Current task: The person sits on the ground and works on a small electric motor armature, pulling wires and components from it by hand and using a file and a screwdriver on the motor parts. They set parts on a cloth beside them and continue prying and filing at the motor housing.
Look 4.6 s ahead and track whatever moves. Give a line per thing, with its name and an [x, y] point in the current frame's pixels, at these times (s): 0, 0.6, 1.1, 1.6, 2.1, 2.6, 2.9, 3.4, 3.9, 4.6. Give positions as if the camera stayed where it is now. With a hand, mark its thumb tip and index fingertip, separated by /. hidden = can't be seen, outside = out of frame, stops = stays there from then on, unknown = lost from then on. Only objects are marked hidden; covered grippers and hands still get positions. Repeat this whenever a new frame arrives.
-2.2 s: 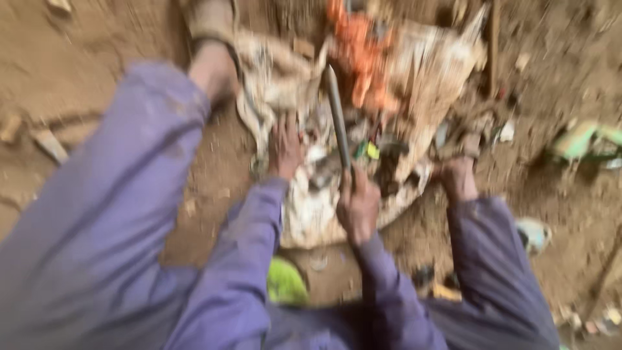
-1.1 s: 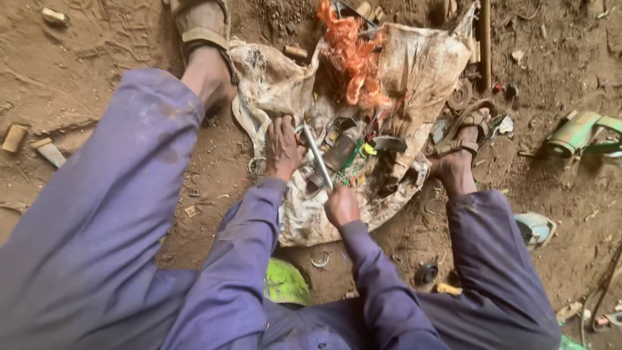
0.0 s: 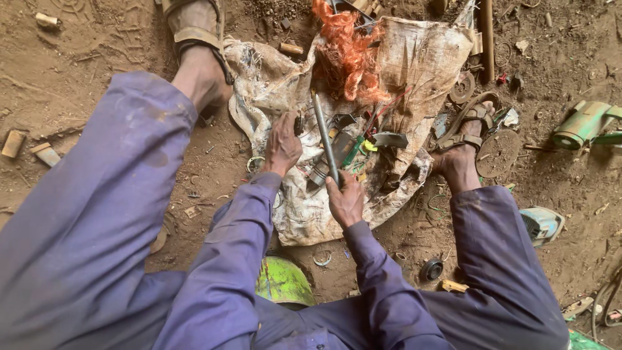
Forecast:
long metal rod: [326, 141] [324, 136] [318, 124] [330, 120] [335, 131] [343, 125] [347, 92] [346, 101] [321, 120] [333, 129]
left hand: [291, 125]/[296, 96] [298, 125]/[300, 113] [294, 121]/[289, 105] [296, 120]/[296, 110] [294, 118]/[294, 109] [296, 118]/[293, 109] [294, 119]/[292, 108] [291, 119]/[293, 109] [291, 123]/[293, 116] [304, 124]/[305, 122]
right hand: [327, 172]/[328, 178] [326, 161]/[324, 169] [324, 138]/[323, 128] [325, 143]/[319, 147] [322, 159]/[322, 141] [334, 150]/[327, 151] [349, 144]/[339, 147] [349, 151]/[342, 156] [332, 150]/[331, 159] [333, 156]/[331, 166]

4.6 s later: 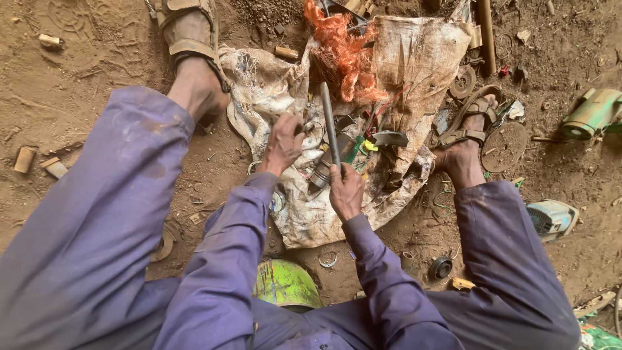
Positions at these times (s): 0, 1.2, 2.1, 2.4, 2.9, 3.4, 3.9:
long metal rod: [330, 131] [385, 149] stops
small round motor part with copper windings: [299, 127] [391, 227] [404, 274] [371, 269] [323, 239] [304, 219] [277, 167]
left hand: [301, 128]/[302, 126] [391, 248]/[414, 215] [404, 307]/[419, 265] [376, 296]/[382, 257] [331, 263]/[324, 225] [313, 243]/[304, 212] [288, 178]/[282, 157]
right hand: [332, 159]/[330, 169] [393, 258]/[398, 198] [403, 302]/[401, 246] [370, 294]/[370, 245] [356, 177]/[362, 176] [342, 152]/[355, 145] [337, 152]/[354, 144]

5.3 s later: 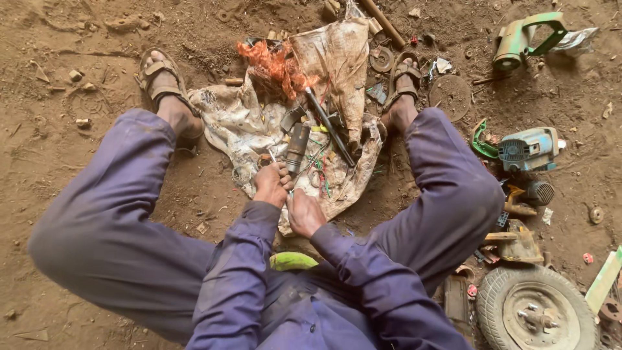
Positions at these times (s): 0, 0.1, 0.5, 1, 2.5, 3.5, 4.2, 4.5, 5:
green-handled screwdriver: [289, 192] [288, 189] [302, 178] [329, 156] [312, 171] [284, 174] [285, 173] [281, 167] [284, 166]
left hand: [277, 155]/[283, 156] [278, 157]/[282, 157] [198, 113]/[208, 115] [298, 159]/[294, 160] [265, 173]/[254, 161] [272, 180]/[266, 161] [272, 178]/[269, 162] [258, 179]/[252, 164] [290, 169]/[300, 177]
right hand: [286, 199]/[296, 200] [289, 198]/[296, 198] [298, 217]/[301, 211] [328, 167]/[328, 155] [323, 198]/[323, 188] [298, 196]/[296, 188] [298, 193]/[297, 188] [298, 188]/[294, 185] [296, 184]/[294, 184]

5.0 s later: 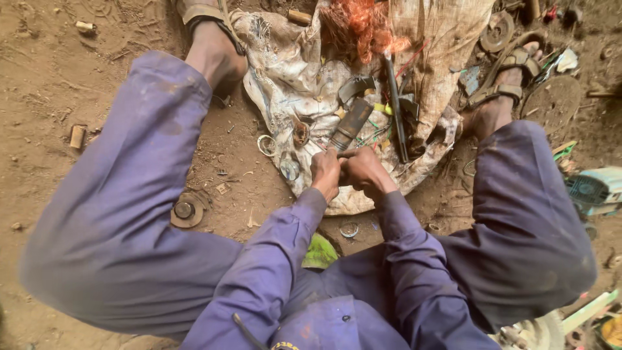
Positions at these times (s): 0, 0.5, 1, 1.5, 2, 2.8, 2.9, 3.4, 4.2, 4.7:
small round motor part with copper windings: [300, 133] [300, 133] [300, 132] [300, 129] [299, 129] [297, 130] [296, 130] [306, 132] [418, 230] [438, 217]
green-handled screwdriver: [338, 156] [329, 153] [332, 148] [341, 149] [341, 148] [343, 143] [344, 144] [369, 123] [433, 192] [452, 188]
left hand: [333, 142]/[342, 152] [304, 143]/[302, 143] [308, 142]/[292, 133] [311, 139]/[295, 134] [311, 137]/[296, 126] [304, 137]/[294, 127] [303, 138]/[295, 129] [315, 135]/[310, 138] [392, 247]/[425, 196] [414, 246]/[430, 182]
right hand: [337, 164]/[333, 160] [336, 155]/[332, 151] [344, 155]/[336, 156] [355, 150]/[347, 151] [358, 155]/[344, 151] [359, 142]/[346, 141] [353, 145]/[346, 143] [360, 140]/[367, 131] [400, 244]/[401, 197] [414, 239]/[416, 182]

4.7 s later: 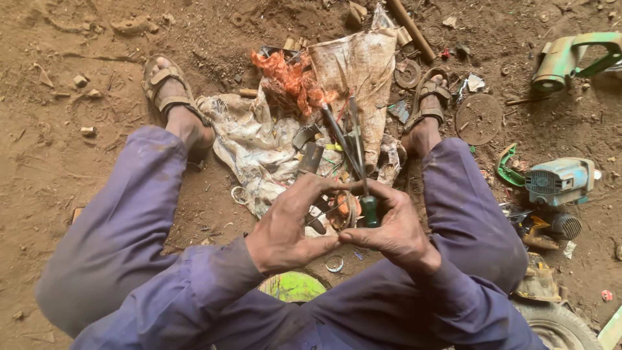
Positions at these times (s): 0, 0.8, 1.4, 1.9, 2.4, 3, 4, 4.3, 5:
small round motor part with copper windings: [344, 209] [334, 228] [337, 226] [337, 236] [352, 218] [382, 201] [336, 209] [334, 206] [340, 204]
green-handled screwdriver: [365, 190] [359, 204] [357, 204] [358, 211] [373, 197] [390, 184] [358, 203] [363, 200] [364, 197]
left hand: [339, 241]/[339, 186] [332, 247]/[340, 202] [334, 248]/[337, 206] [329, 257]/[337, 220] [316, 230]/[325, 195] [259, 169]/[255, 148] [342, 233]/[342, 187] [337, 229]/[335, 187] [333, 212]/[325, 192]
right hand: [343, 238]/[340, 192] [335, 249]/[336, 209] [334, 251]/[336, 207] [335, 258]/[335, 220] [364, 231]/[345, 195] [407, 185]/[368, 188] [360, 205]/[341, 205] [356, 206]/[343, 200] [357, 215]/[351, 208]

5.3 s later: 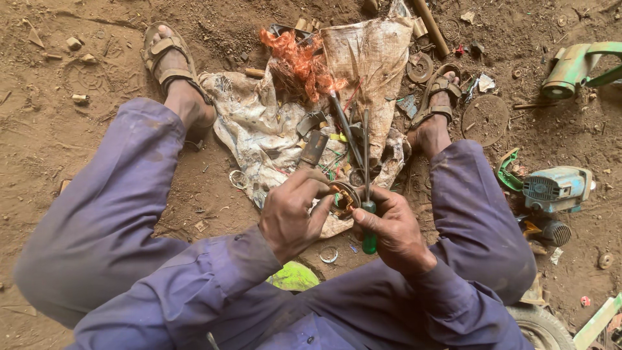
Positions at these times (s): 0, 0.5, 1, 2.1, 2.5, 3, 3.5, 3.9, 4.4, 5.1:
small round motor part with copper windings: [342, 199] [342, 198] [339, 196] [293, 167] [294, 169] [295, 169] [296, 169] [298, 176] stops
green-handled screwdriver: [367, 194] [369, 195] [370, 193] [325, 192] [324, 190] [321, 190] [323, 188] [327, 184] [320, 189] [314, 187]
left hand: [329, 197]/[325, 194] [330, 194]/[323, 195] [329, 192]/[324, 187] [292, 177]/[292, 154] [298, 179]/[295, 153] [298, 177]/[296, 152] [299, 177]/[297, 156] [283, 177]/[302, 167] [287, 174]/[301, 172] [288, 186]/[300, 170]
right hand: [356, 211]/[350, 202] [354, 209]/[351, 202] [356, 206]/[350, 202] [335, 200]/[333, 195] [333, 194]/[330, 192] [330, 194]/[326, 191] [334, 191]/[327, 191] [335, 189]/[334, 185] [333, 194]/[323, 188] [319, 186]/[318, 188]

